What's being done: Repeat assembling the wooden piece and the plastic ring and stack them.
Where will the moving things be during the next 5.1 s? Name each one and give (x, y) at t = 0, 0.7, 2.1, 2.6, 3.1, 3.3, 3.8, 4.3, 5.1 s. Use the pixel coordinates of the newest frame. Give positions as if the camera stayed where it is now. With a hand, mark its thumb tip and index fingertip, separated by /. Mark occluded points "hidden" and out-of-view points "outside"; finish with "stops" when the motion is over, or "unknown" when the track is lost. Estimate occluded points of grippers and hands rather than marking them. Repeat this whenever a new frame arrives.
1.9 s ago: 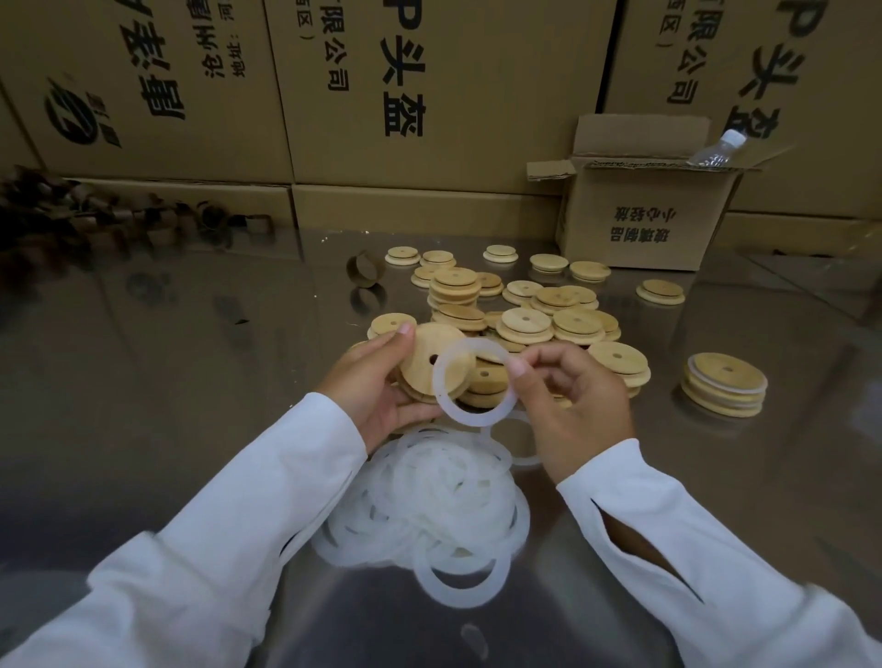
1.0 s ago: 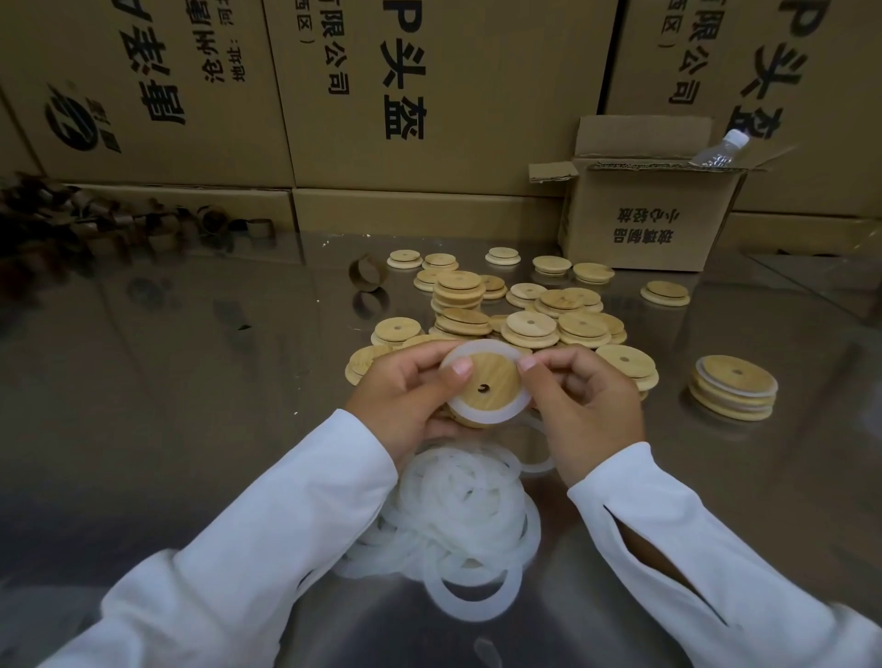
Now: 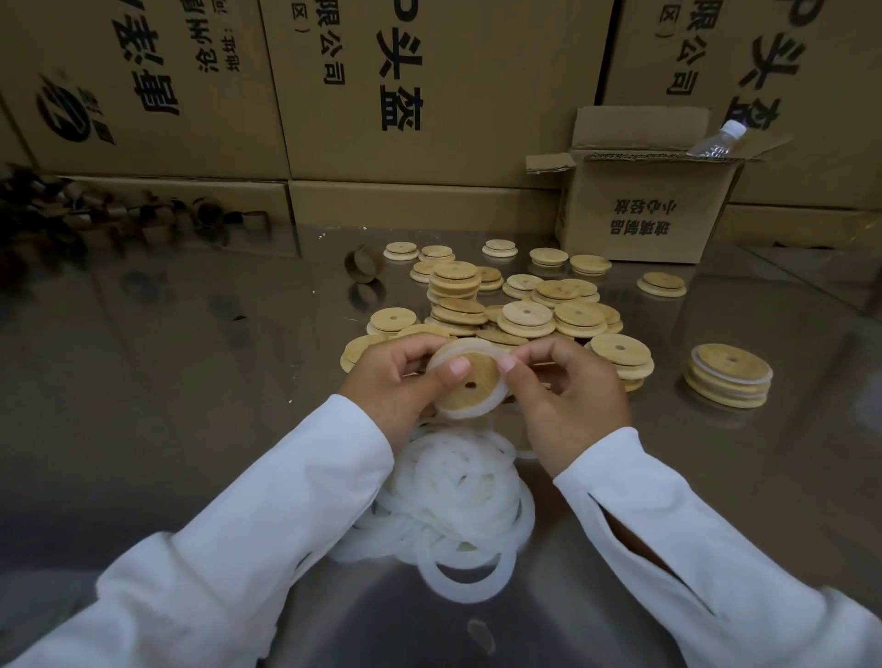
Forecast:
left hand: (466, 363)/(474, 357) (471, 366)/(476, 352) (490, 363)/(484, 342) (469, 362)/(472, 347) (465, 352)/(465, 339) (460, 349)/(462, 335) (453, 348)/(458, 340) stops

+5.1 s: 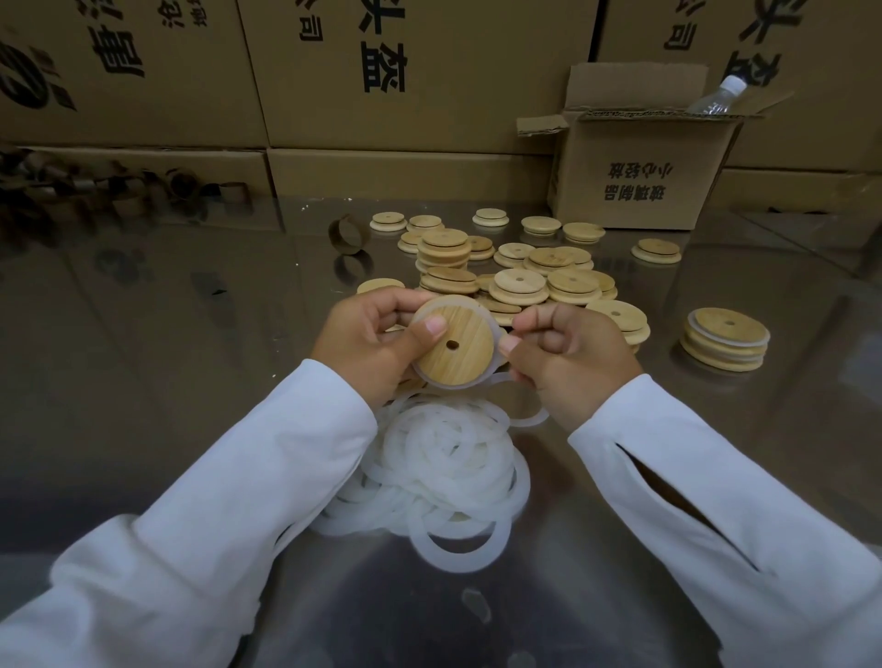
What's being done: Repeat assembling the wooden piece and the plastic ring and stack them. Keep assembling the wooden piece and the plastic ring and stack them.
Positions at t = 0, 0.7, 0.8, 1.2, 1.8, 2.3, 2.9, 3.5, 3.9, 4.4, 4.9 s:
round wooden lid with hole: (453, 342) (545, 295) (641, 266) (678, 283) (740, 313) stops
translucent white plastic ring: (458, 342) (546, 298) (643, 268) (679, 285) (740, 314) stops
round wooden lid with hole: hidden (551, 344) (551, 344) (551, 344) (544, 341) (541, 286) (442, 317) (437, 329) (449, 337) (466, 341) (474, 349)
translucent white plastic ring: (513, 399) (513, 399) (513, 399) (513, 399) (513, 399) (513, 399) (513, 399) (508, 297) (483, 325) (470, 344) (476, 347)
left hand: (440, 317)/(448, 302) (443, 310)/(449, 285) (439, 304)/(447, 283) (440, 305)/(452, 288) (440, 305)/(454, 290) (440, 305)/(452, 290) (433, 302)/(442, 311) (429, 304)/(441, 311) (414, 277)/(442, 304) (447, 308)/(471, 319) (460, 319)/(482, 324)
right hand: (494, 335)/(504, 324) (566, 295)/(565, 294) (660, 267)/(657, 271) unknown

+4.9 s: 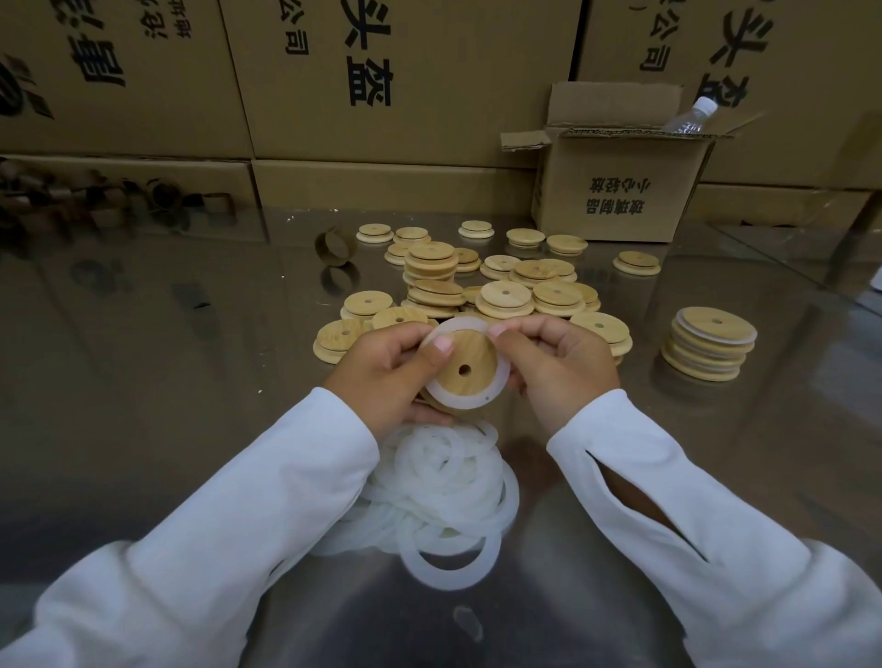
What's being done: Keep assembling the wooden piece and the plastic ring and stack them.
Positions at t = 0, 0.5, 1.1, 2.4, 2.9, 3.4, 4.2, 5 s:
round wooden lid with hole: (463, 366) (457, 352) (443, 327) (446, 338) (448, 359) (447, 354) (446, 354) (449, 346)
translucent white plastic ring: (464, 362) (456, 348) (446, 325) (447, 339) (450, 362) (447, 356) (448, 358) (450, 349)
left hand: (448, 334)/(470, 338) (440, 324)/(460, 320) (421, 300)/(443, 298) (438, 326)/(448, 304) (444, 339)/(454, 319) (447, 334)/(447, 312) (443, 343)/(451, 315) (457, 334)/(442, 309)

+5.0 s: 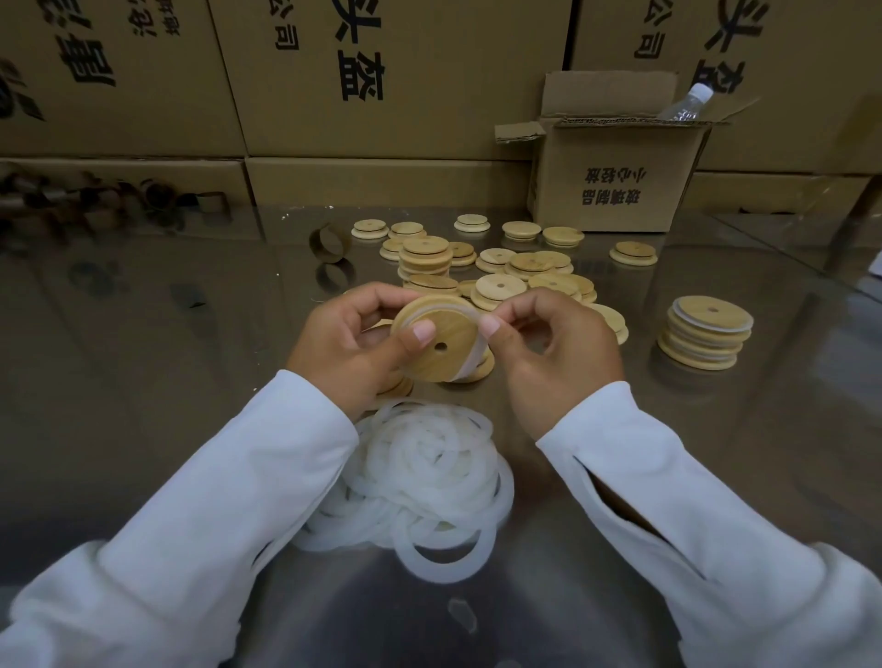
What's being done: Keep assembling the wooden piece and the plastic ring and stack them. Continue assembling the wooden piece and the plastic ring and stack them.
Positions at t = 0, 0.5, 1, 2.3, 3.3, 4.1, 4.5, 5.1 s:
round wooden lid with hole: (437, 339) (433, 333) (445, 372) (439, 368) (440, 373) (555, 279) (731, 292) (725, 294)
translucent white plastic ring: (442, 343) (437, 335) (445, 374) (444, 370) (443, 373) (554, 282) (731, 295) (725, 297)
left hand: (448, 328)/(433, 303) (424, 322)/(428, 303) (437, 350)/(453, 325) (424, 334)/(437, 316) (427, 340)/(440, 325) (398, 317)/(397, 298) (403, 360)/(395, 324) (403, 369)/(396, 332)
right hand: (478, 315)/(487, 326) (469, 328)/(475, 332) (469, 339)/(471, 345) (479, 354)/(481, 338) (472, 352)/(482, 335) (572, 284)/(575, 282) (748, 292)/(752, 310) (472, 342)/(475, 312)

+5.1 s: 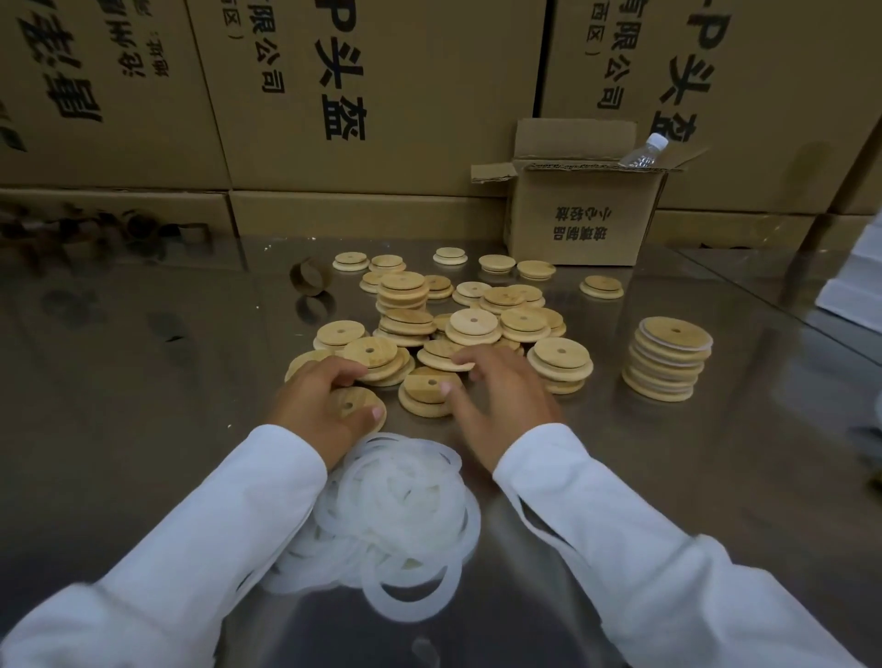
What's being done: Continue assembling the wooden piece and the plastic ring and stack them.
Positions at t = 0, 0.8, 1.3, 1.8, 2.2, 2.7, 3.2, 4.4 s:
round wooden lid with hole: (431, 391) (417, 376) (349, 344) (362, 360) (390, 377) (410, 382) stops
translucent white plastic ring: hidden hidden (392, 462) (425, 408) (415, 377) stops
left hand: (378, 404)/(371, 367) (385, 347)/(399, 347) (333, 322)/(345, 332) (348, 337)/(360, 345) (375, 351)/(392, 354) (398, 362)/(420, 352) (401, 363)/(423, 352) (400, 363)/(415, 355)
right hand: (443, 378)/(447, 348) (400, 406)/(422, 345) (415, 431)/(405, 431) (434, 378)/(440, 379) (441, 353)/(440, 352) (428, 353)/(432, 347) (438, 354)/(443, 355) (447, 354)/(446, 360)

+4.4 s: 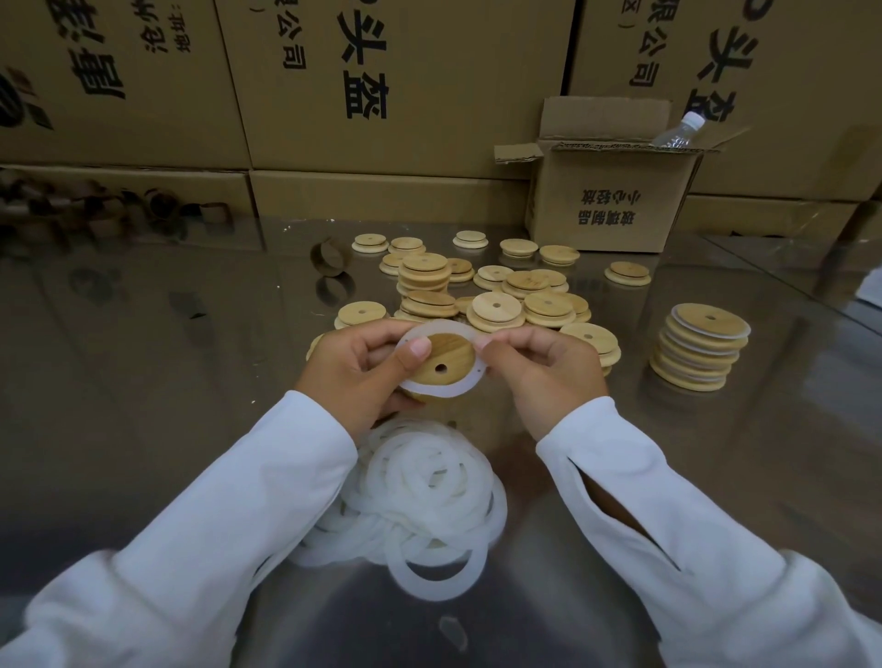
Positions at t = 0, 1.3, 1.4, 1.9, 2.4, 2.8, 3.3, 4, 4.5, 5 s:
left hand: (427, 342)/(442, 334) (436, 354)/(438, 329) (442, 372)/(441, 344) (433, 356)/(444, 338) (434, 372)/(435, 356) (436, 358)/(437, 348) (429, 351)/(429, 343) (432, 354)/(430, 343) (434, 366)/(432, 344) (432, 356)/(437, 340)
right hand: (475, 335)/(474, 340) (476, 339)/(477, 348) (471, 342)/(475, 353) (466, 335)/(467, 350) (462, 345)/(474, 359) (466, 346)/(475, 363) (456, 350)/(467, 352) (482, 341)/(483, 356) (473, 348)/(477, 362) (469, 347)/(472, 364)

